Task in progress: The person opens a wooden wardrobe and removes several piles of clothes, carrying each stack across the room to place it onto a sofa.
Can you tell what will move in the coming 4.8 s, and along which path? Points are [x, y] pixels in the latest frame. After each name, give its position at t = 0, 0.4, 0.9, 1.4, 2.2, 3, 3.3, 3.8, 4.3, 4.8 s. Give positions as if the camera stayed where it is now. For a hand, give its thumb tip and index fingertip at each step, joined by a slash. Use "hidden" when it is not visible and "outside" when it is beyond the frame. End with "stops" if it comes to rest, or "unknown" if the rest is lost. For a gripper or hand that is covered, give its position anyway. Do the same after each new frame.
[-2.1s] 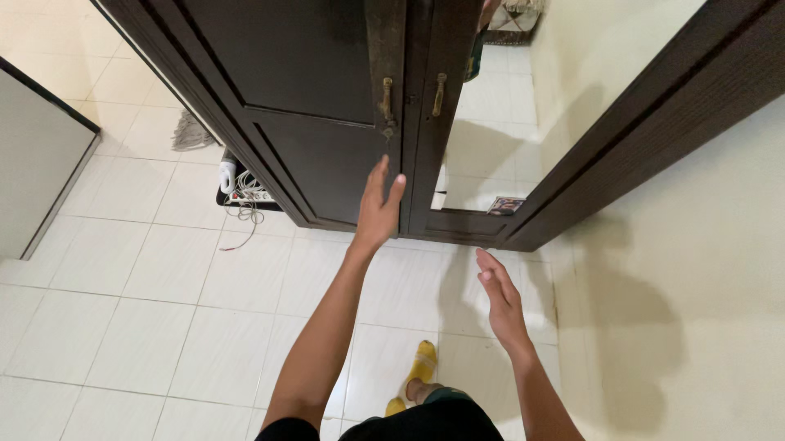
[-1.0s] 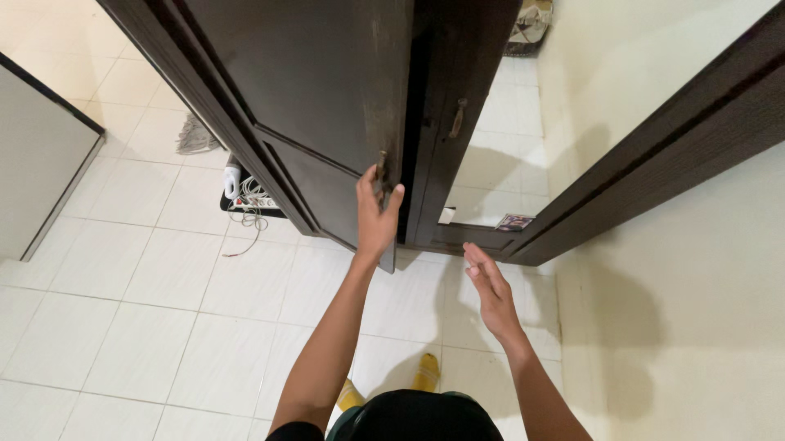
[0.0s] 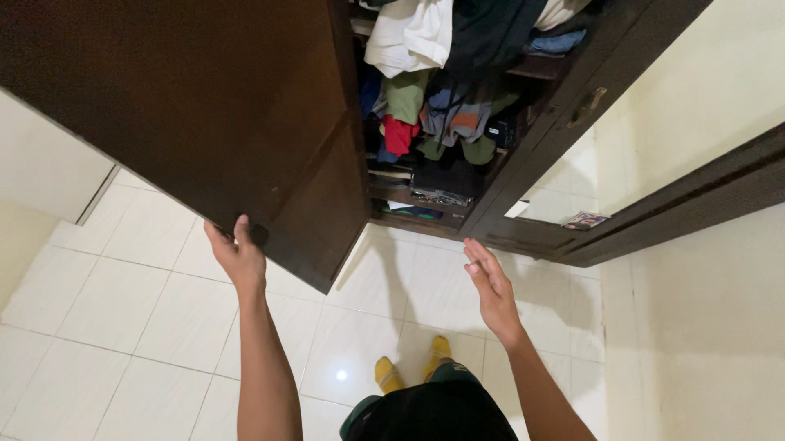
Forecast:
dark wooden wardrobe door: [221, 123] [215, 113] [188, 94] stops
bundle of dark, grey and white clothes: [454, 34] [454, 34] [454, 34] [454, 34] [478, 79] [468, 82] [462, 74] [469, 90] [478, 103] [484, 99]
left hand: [242, 216]/[221, 204] [259, 223]/[210, 236] [467, 115]/[413, 71] outside [450, 89]/[464, 72] outside outside [449, 122]/[434, 89] [452, 69]/[390, 40] [463, 108]/[465, 71]
right hand: [472, 266]/[472, 240] [492, 228]/[490, 209] [525, 158]/[521, 142] [551, 160]/[546, 144] [543, 99]/[496, 81] [493, 71]/[475, 68] [495, 73]/[475, 68] [510, 106]/[475, 104] [541, 89]/[506, 84] [519, 88]/[493, 77]

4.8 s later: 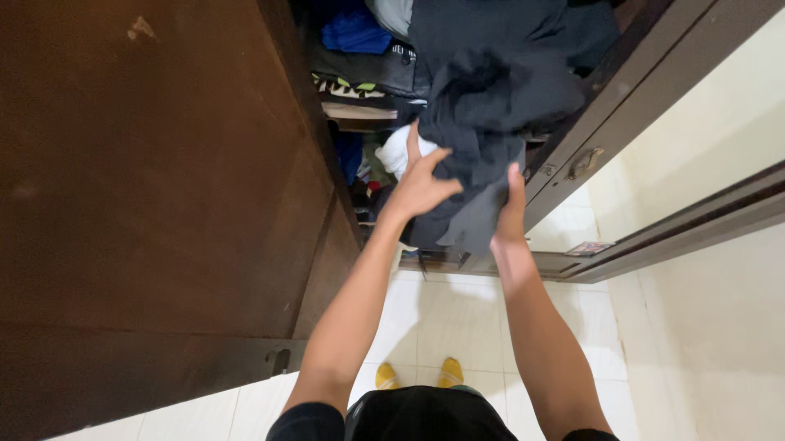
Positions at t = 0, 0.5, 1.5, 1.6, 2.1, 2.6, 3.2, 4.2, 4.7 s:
bundle of dark, grey and white clothes: [472, 153] [454, 240] outside outside outside outside outside outside [105, 402]
left hand: [458, 188]/[454, 149] [429, 301]/[424, 253] outside outside outside outside outside [26, 427]/outside outside
right hand: [516, 168]/[485, 152] [476, 269]/[476, 241] outside outside outside outside/[3, 361] outside [167, 369]/[179, 362] [237, 417]/[235, 396]

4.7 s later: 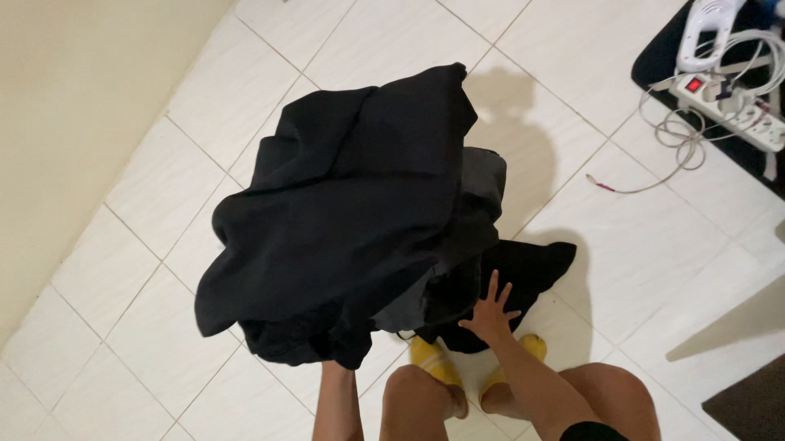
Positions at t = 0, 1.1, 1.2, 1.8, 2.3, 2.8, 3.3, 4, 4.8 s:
bundle of dark, grey and white clothes: [356, 220] outside hidden hidden hidden hidden hidden hidden hidden
black drawstring shorts: [509, 282] outside hidden hidden hidden hidden hidden hidden hidden
left hand: [365, 310]/[344, 294] outside unknown
right hand: [465, 322]/[470, 289] outside unknown

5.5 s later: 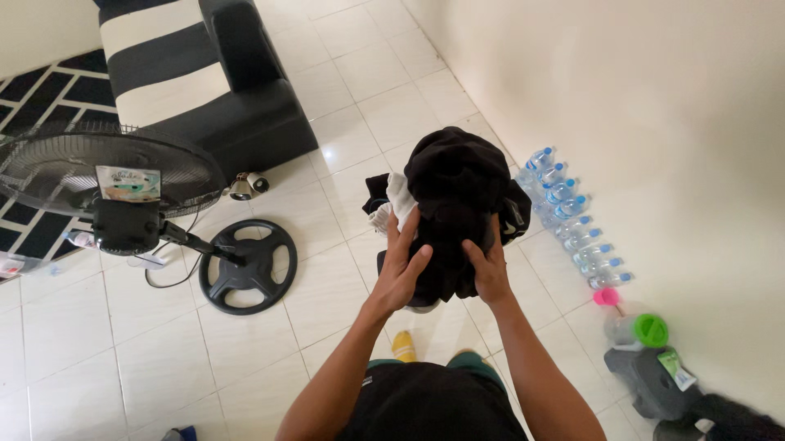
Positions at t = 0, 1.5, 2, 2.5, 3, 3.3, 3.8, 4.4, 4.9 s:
bundle of dark, grey and white clothes: [451, 211] outside outside outside outside outside outside stops
black drawstring shorts: [491, 194] outside outside outside outside outside [176, 2] stops
left hand: [429, 251]/[417, 208] outside outside outside outside outside outside outside outside
right hand: [464, 244]/[486, 203] outside outside outside outside outside outside outside outside

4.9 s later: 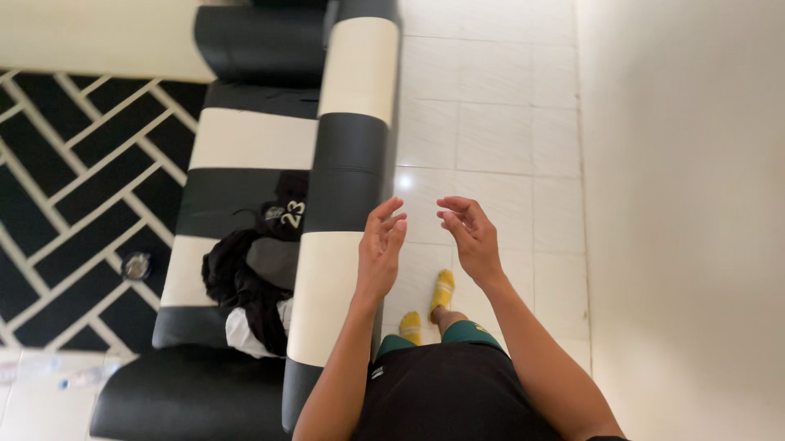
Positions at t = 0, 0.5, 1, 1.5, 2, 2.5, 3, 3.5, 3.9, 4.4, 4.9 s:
left hand: [401, 222]/[397, 200] [598, 320]/[603, 293] outside outside outside outside outside outside outside unknown
right hand: [448, 214]/[444, 202] [633, 348]/[630, 329] outside outside outside outside outside outside outside unknown

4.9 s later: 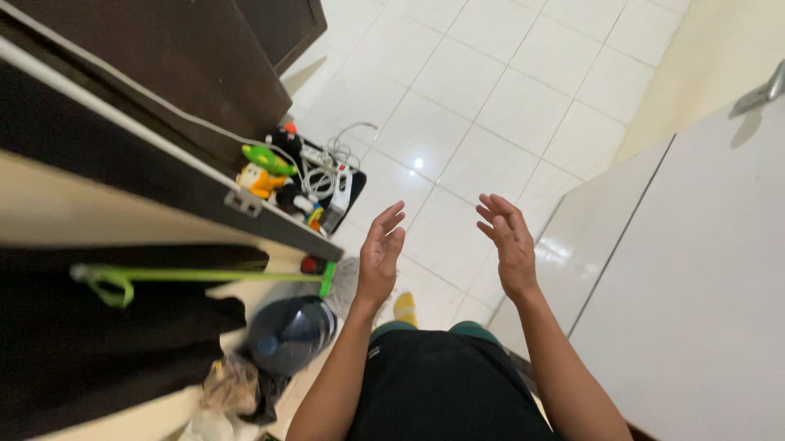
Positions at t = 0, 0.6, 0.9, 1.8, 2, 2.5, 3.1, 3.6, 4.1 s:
left hand: [401, 229]/[400, 203] [437, 35]/[435, 21] outside outside outside outside outside outside outside
right hand: [499, 215]/[491, 195] [543, 22]/[534, 18] outside outside outside outside outside outside outside

